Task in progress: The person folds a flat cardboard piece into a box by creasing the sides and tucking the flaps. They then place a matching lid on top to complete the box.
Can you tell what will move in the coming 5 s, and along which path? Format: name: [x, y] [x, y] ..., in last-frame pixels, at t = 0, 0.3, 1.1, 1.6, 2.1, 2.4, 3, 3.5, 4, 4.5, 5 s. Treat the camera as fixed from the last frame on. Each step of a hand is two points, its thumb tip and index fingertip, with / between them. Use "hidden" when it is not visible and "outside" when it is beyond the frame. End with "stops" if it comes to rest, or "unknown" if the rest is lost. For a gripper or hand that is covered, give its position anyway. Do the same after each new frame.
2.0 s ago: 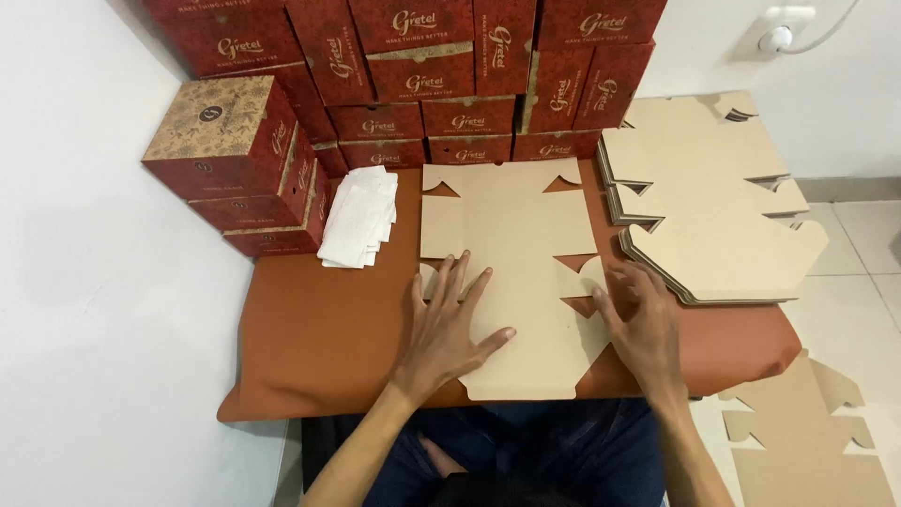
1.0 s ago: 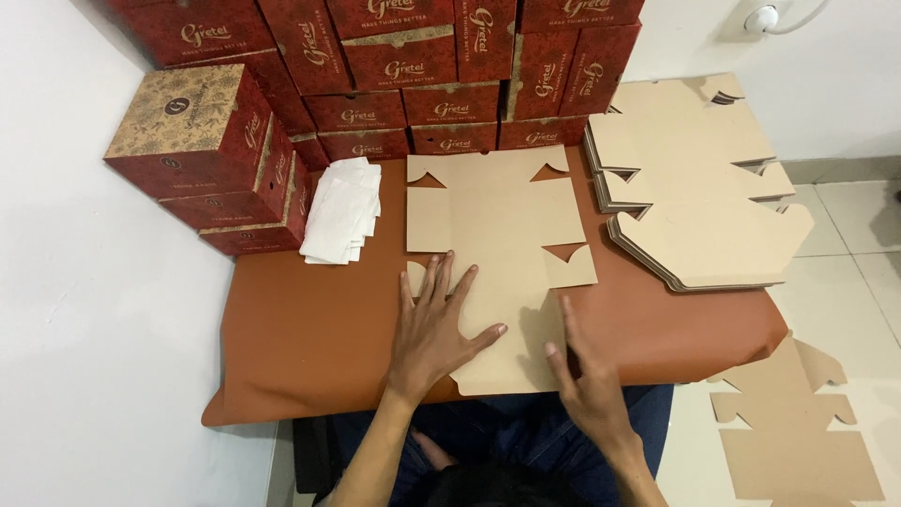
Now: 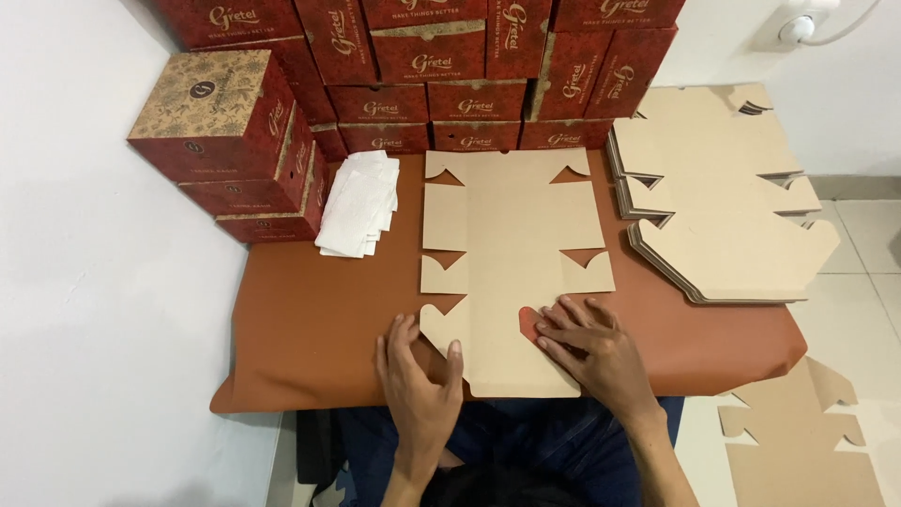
left hand: [455, 344]/[411, 319] [505, 367]/[476, 304] [518, 371]/[503, 327] [480, 349]/[475, 295] [480, 360]/[481, 333] [517, 407]/[480, 336] [510, 361]/[477, 334] [503, 360]/[483, 328] [500, 373]/[500, 355] [488, 362]/[505, 338] [509, 344]/[514, 311]
right hand: [541, 344]/[537, 326] [543, 345]/[538, 329] [533, 360]/[538, 321] [560, 349]/[569, 300] [592, 351]/[570, 337] [538, 407]/[552, 349] [536, 361]/[558, 347] [549, 362]/[551, 344] [547, 366]/[551, 347] [587, 327]/[589, 314] [577, 282]/[609, 244]

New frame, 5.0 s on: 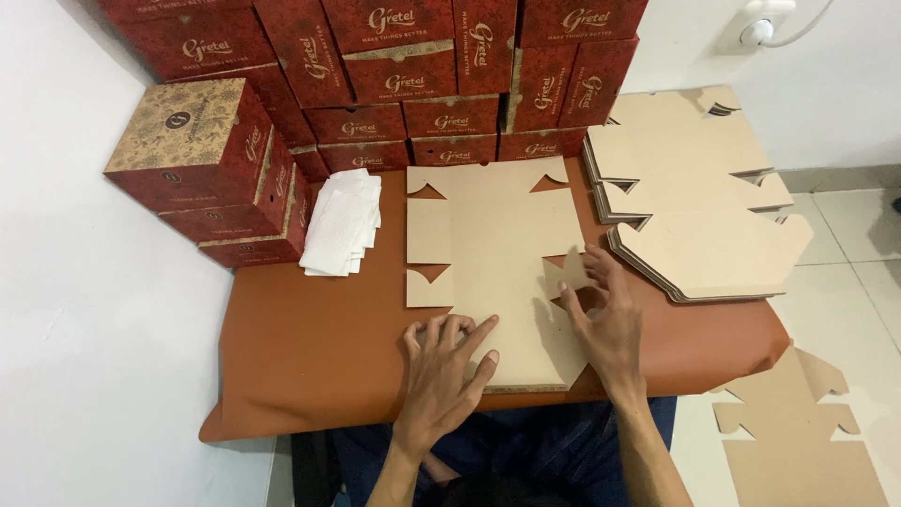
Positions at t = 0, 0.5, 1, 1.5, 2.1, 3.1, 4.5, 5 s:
left hand: [494, 354]/[498, 320] [492, 355]/[496, 321] [441, 314]/[406, 277] [503, 321]/[484, 290] [454, 299]/[462, 257] [449, 378]/[451, 305] [436, 247]/[438, 213] [448, 238]/[440, 218]
right hand: [559, 288]/[587, 249] [516, 320]/[512, 280] [514, 318]/[511, 280] [513, 313]/[510, 286] [534, 309]/[530, 276] [580, 389]/[571, 298] [555, 241]/[559, 214] [532, 244]/[539, 203]

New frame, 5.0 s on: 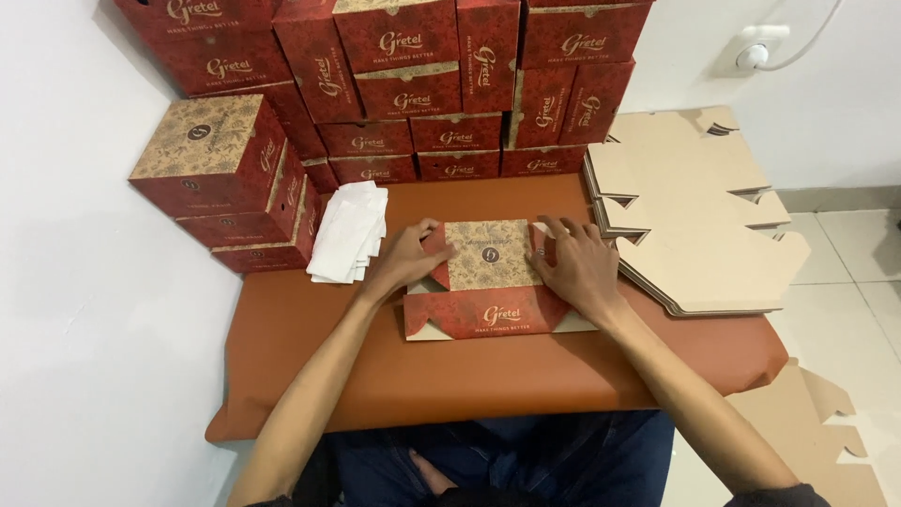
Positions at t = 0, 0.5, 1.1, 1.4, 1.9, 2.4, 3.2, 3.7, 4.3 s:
die-cut cardboard box blank: [497, 282] [495, 279] [495, 274] [495, 274] [497, 273] [493, 273] [493, 274] [494, 271] [494, 259]
left hand: [451, 251]/[444, 231] [456, 243]/[452, 210] [457, 243]/[466, 217] [460, 242]/[463, 217] [503, 292]/[494, 248] [497, 294]/[489, 250] [450, 293]/[429, 222] [458, 294]/[433, 205] [449, 272]/[439, 218]
right hand: [533, 257]/[541, 218] [520, 250]/[522, 217] [506, 289]/[507, 252] [492, 310]/[500, 271] [494, 313]/[501, 269] [492, 317]/[497, 270] [526, 285]/[527, 223] [527, 286]/[535, 194] [527, 261]/[538, 239]

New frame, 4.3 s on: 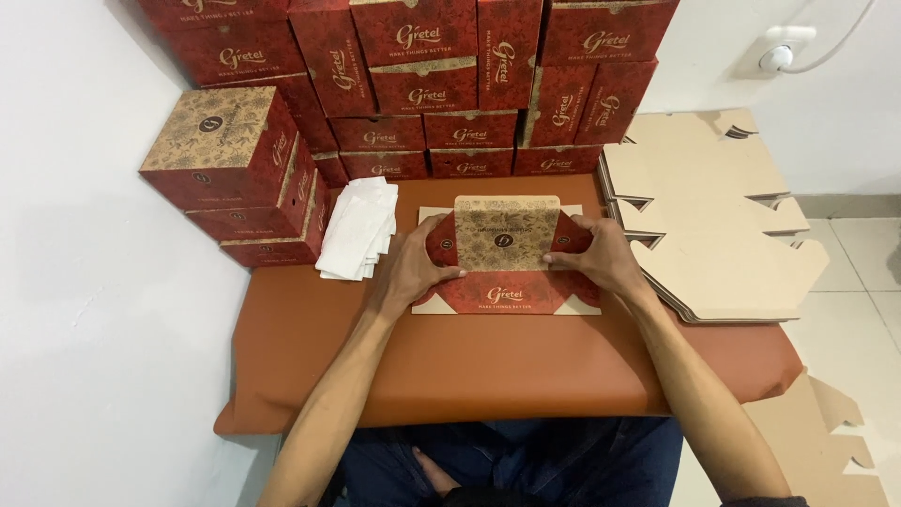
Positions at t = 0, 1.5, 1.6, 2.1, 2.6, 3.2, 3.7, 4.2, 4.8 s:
left hand: [460, 273]/[450, 217] [448, 282]/[472, 276] [451, 286]/[470, 278] [459, 297]/[475, 278] [478, 313]/[485, 271] [510, 312]/[496, 276] [515, 315]/[506, 268] [496, 311]/[500, 276] [486, 307]/[481, 267]
right hand: [540, 263]/[552, 242] [582, 230]/[531, 268] [572, 239]/[529, 274] [551, 258]/[532, 287] [524, 284]/[519, 273] [517, 280]/[525, 275] [514, 235]/[494, 221] [504, 244]/[497, 230] [540, 273]/[537, 261]

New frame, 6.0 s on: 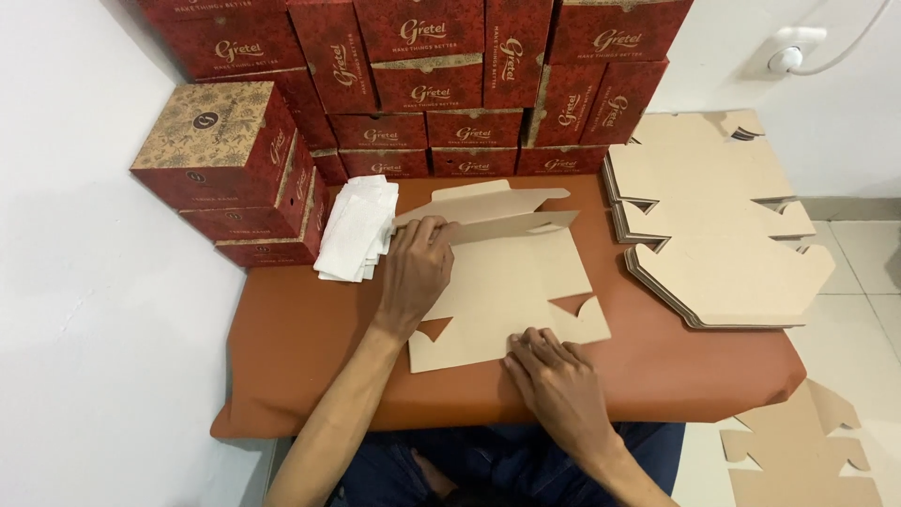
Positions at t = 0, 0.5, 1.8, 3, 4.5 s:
left hand: [440, 241]/[455, 224] [443, 249]/[458, 229] [493, 358]/[481, 304] [482, 384]/[456, 331] [443, 370]/[447, 332]
right hand: [510, 358]/[511, 345] [501, 369]/[503, 363] [526, 374]/[524, 335] [521, 361]/[518, 344] [584, 355]/[578, 319]

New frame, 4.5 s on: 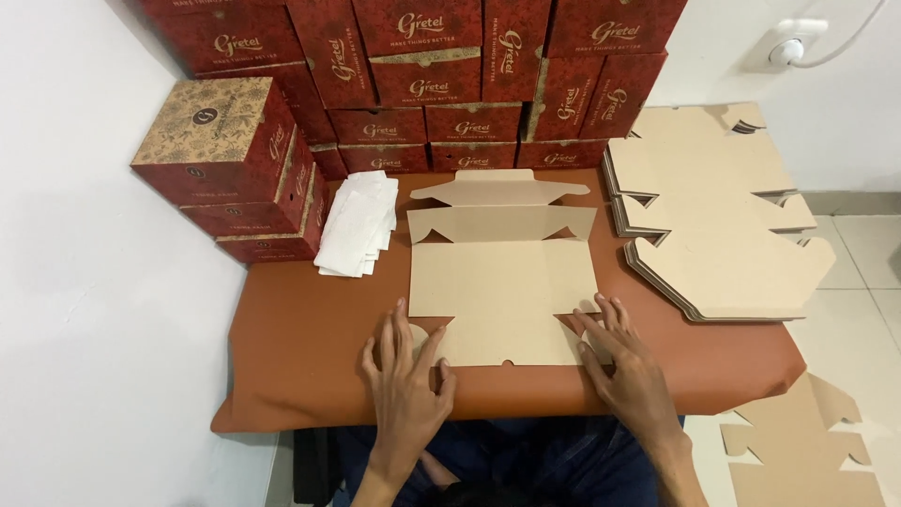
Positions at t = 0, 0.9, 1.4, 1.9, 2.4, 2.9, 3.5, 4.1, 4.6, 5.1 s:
left hand: [441, 363]/[445, 325] [482, 396]/[477, 344] [469, 312]/[466, 293] [512, 335]/[503, 281] [514, 337]/[506, 288] [507, 339]/[504, 289] [498, 334]/[493, 291] [484, 371]/[490, 341] stops
right hand: [582, 348]/[576, 312] [538, 398]/[536, 326] [540, 305]/[549, 285] [512, 321]/[511, 278] [504, 327]/[510, 281] [503, 326]/[512, 280] [529, 331]/[530, 325] [542, 353]/[535, 338] [548, 287]/[570, 242] [543, 291]/[560, 232]

